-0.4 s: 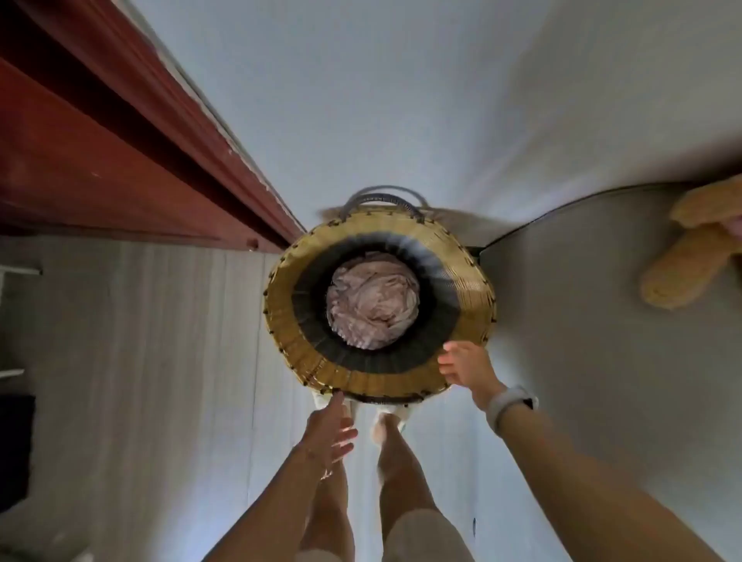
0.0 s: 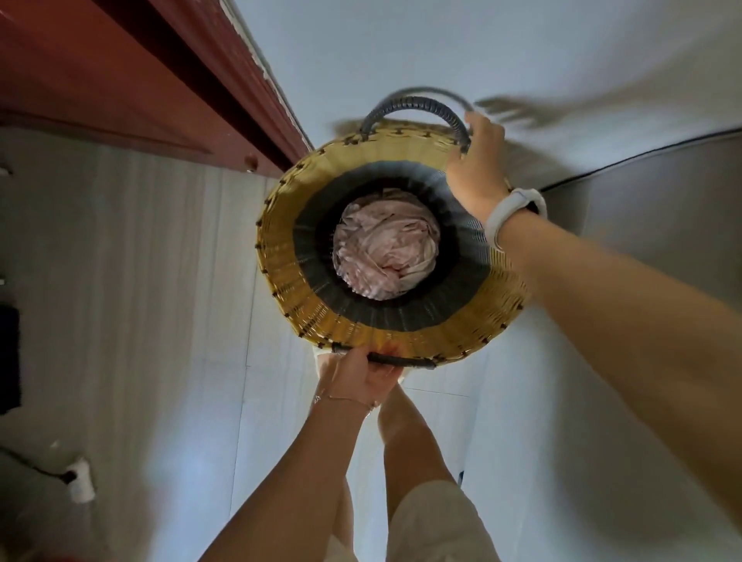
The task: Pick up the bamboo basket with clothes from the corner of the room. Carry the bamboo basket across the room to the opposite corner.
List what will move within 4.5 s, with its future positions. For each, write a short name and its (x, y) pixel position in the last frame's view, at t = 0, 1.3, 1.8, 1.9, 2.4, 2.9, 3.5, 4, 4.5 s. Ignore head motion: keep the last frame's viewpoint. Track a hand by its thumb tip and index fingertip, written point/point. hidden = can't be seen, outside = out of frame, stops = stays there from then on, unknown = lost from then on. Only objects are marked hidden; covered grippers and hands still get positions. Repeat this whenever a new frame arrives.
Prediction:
woven bamboo basket with pink clothes: (390, 246) outside outside outside outside outside outside outside outside
left hand: (381, 343)/(389, 339) outside outside outside outside outside outside outside outside
right hand: (452, 148)/(462, 119) (350, 522)/(368, 487) outside outside outside outside outside outside outside

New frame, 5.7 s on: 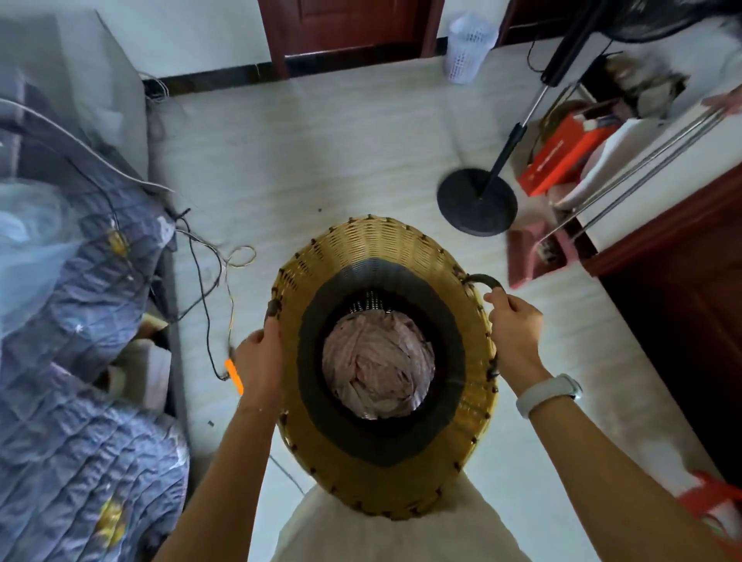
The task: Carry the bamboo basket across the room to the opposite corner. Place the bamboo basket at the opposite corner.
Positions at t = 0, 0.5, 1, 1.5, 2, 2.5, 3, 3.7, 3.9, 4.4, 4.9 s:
woven bamboo basket with pink clothes: (383, 366) (371, 181) (293, 95) (221, 9) outside outside outside outside outside (195, 26) (175, 24)
left hand: (271, 314)/(285, 335) (271, 160)/(288, 170) (204, 81)/(218, 88) outside/(160, 5) outside outside outside (152, 18)/(153, 27) (152, 13)/(138, 21) (154, 16)/(153, 22) (129, 31)/(127, 39)
right hand: (492, 285)/(487, 305) (435, 107)/(428, 128) (342, 27)/(345, 52) outside outside outside outside outside outside (238, 29)/(246, 33) (215, 13)/(218, 15)

